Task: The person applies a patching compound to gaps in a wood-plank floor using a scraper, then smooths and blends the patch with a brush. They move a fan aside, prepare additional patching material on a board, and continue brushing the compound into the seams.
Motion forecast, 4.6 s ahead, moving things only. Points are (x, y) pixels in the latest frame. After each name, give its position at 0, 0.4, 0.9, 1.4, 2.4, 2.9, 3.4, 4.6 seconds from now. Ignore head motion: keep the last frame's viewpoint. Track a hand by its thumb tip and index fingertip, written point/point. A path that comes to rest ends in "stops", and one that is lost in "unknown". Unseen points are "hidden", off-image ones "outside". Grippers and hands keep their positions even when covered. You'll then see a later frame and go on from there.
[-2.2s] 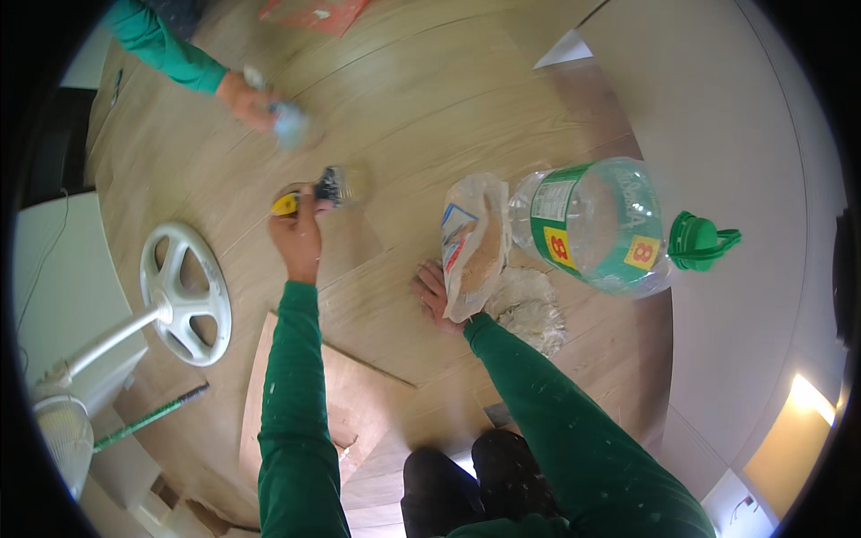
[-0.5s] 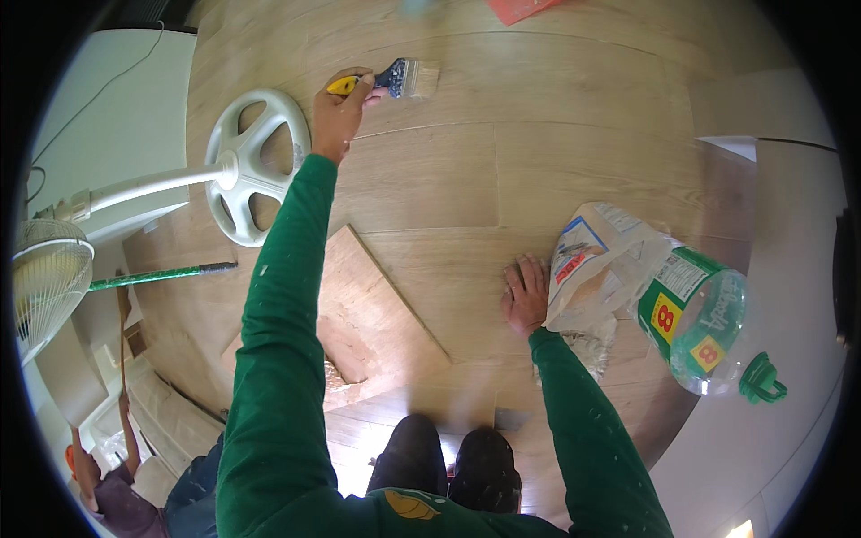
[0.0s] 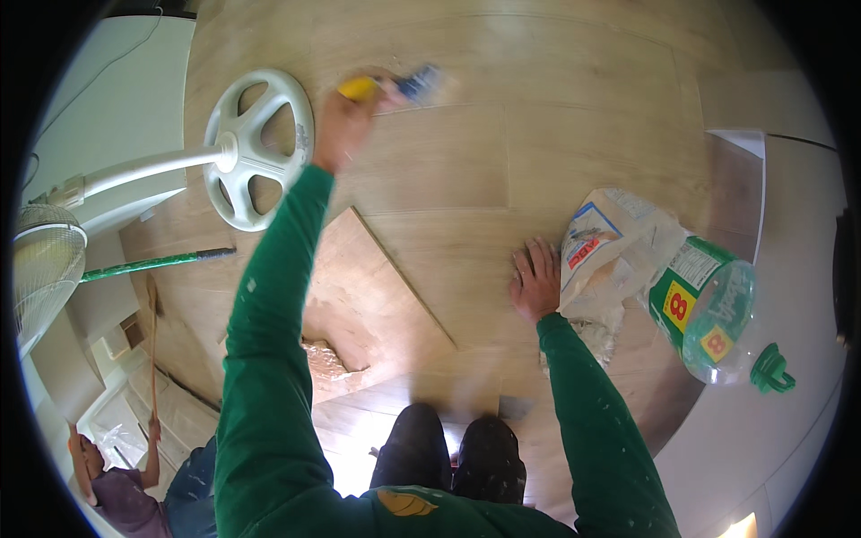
paintbrush with blue and yellow handle: (410, 86) (392, 94) (336, 122) (299, 153) (421, 152) (421, 152) (343, 139) (440, 45)
left hand: (389, 86)/(392, 81) (372, 95)/(373, 93) (318, 129)/(318, 120) (276, 158)/(283, 152) (441, 196)/(446, 171) (375, 161)/(362, 153) (378, 167)/(357, 156) (381, 164)/(361, 152)
right hand: (517, 276)/(516, 253) (520, 277)/(520, 253) (521, 274)/(520, 251) (523, 274)/(522, 250) (516, 275)/(517, 253) (486, 235)/(503, 210) (363, 155)/(367, 144) (450, 43)/(453, 42)

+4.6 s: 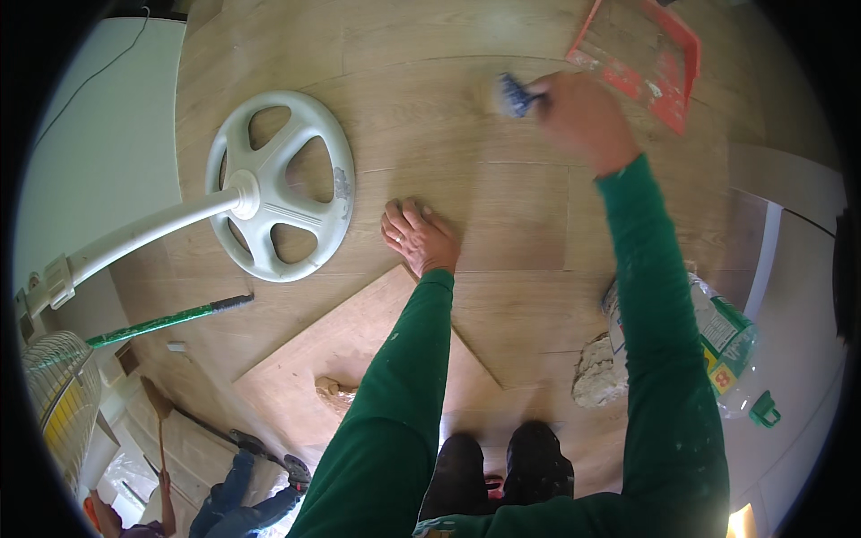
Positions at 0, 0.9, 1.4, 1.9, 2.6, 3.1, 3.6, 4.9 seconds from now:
paintbrush with blue and yellow handle: (521, 97) (512, 157) (519, 199) (735, 243) (525, 279) stops
plastic bag of patching powder: (615, 307) (615, 307) (615, 307) (615, 307) (615, 307) (648, 301) (455, 217) (278, 323)
right hand: (540, 102)/(539, 98) (550, 190)/(545, 181) (568, 221)/(549, 205) (732, 249)/(733, 245) (569, 381)/(594, 363) (655, 332)/(656, 340) (462, 265)/(459, 257) (422, 252)/(432, 220)

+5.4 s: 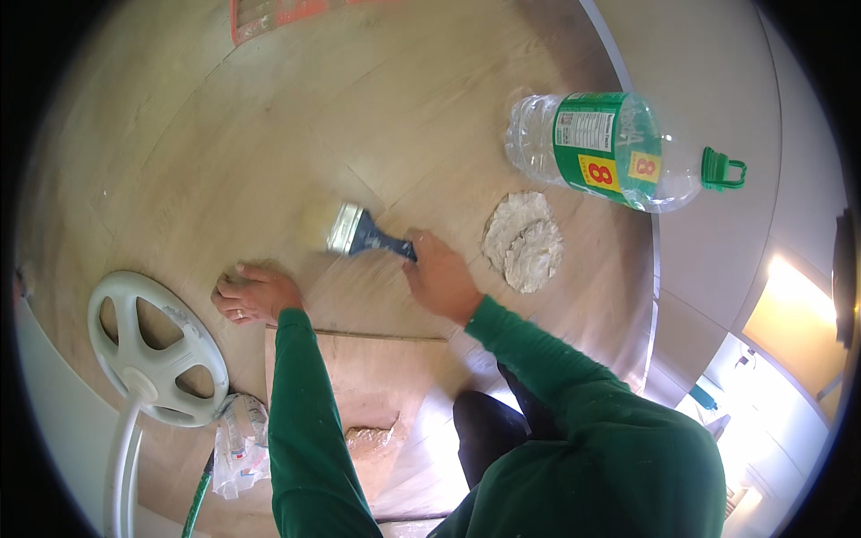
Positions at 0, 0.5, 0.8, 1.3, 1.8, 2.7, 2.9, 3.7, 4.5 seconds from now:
paintbrush with blue and yellow handle: (361, 233) (413, 208) (535, 29) (476, 9) (182, 233) (103, 230) (95, 283) (114, 200) (84, 169)
left hand: (240, 264)/(222, 279) (241, 263)/(223, 278) (243, 261)/(225, 275) (247, 260)/(228, 275) (258, 258)/(232, 272) (266, 266)/(236, 282) (266, 252)/(238, 265) (262, 269)/(243, 281) (270, 248)/(243, 261)
right hand: (406, 263)/(410, 236) (435, 259)/(438, 223) (529, 60)/(539, 53) (482, 47)/(487, 34) (225, 246)/(213, 226) (100, 233)/(104, 233) (100, 270)/(107, 266) (123, 218)/(124, 203) (90, 173)/(98, 169)

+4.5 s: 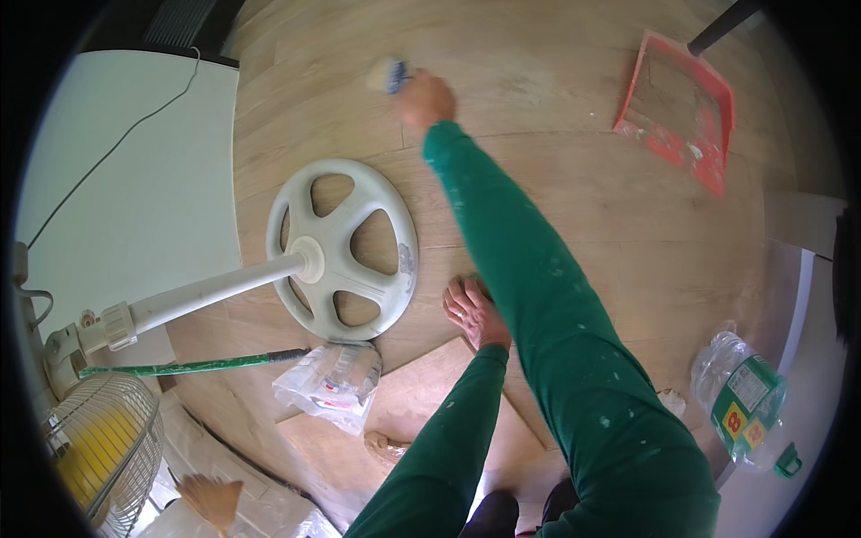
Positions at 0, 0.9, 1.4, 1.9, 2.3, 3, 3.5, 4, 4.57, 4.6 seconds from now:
paintbrush with blue and yellow handle: (398, 77) (375, 166) (410, 178) (427, 211) (454, 230) (613, 241) (651, 254) (624, 329) (605, 411) (605, 409)
left hand: (497, 287)/(469, 277) (482, 290)/(454, 280) (485, 286)/(457, 276) (488, 286)/(461, 277) (480, 286)/(452, 278) (475, 286)/(454, 277) (475, 284)/(454, 276) stops
right hand: (408, 88)/(414, 92) (402, 179)/(407, 179) (432, 190)/(437, 186) (445, 227)/(440, 215) (478, 251)/(478, 231) (635, 265)/(633, 250) (662, 280)/(660, 259) (627, 361)/(625, 344) (613, 415)/(616, 405) (610, 418)/(612, 408)

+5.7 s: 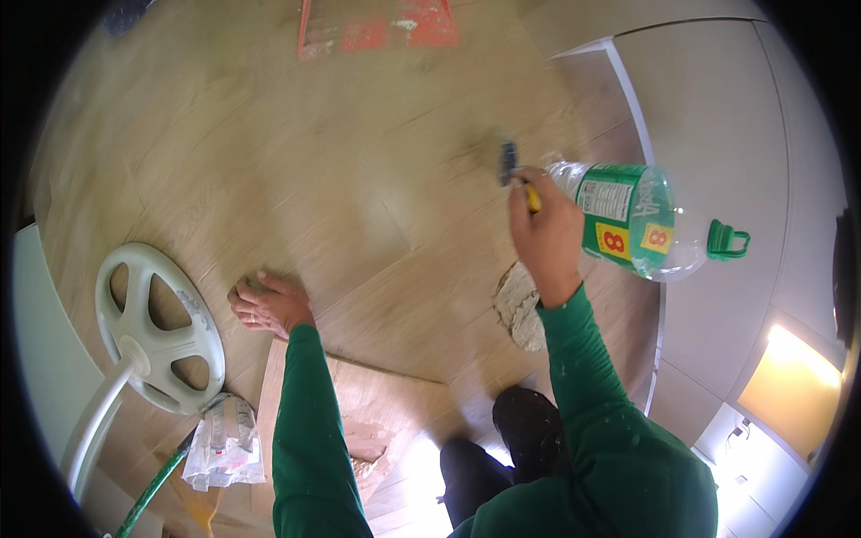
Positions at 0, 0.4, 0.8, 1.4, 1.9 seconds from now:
paintbrush with blue and yellow handle: (510, 164) (458, 72) (486, 189) stops
left hand: (260, 270)/(239, 279) (259, 272)/(238, 283) (261, 269)/(240, 280) (228, 254)/(219, 268) (705, 230)/(692, 174)
right hand: (513, 183)/(519, 165) (464, 107)/(468, 90) (490, 248)/(493, 220) (579, 295)/(594, 283) (566, 282)/(585, 271)

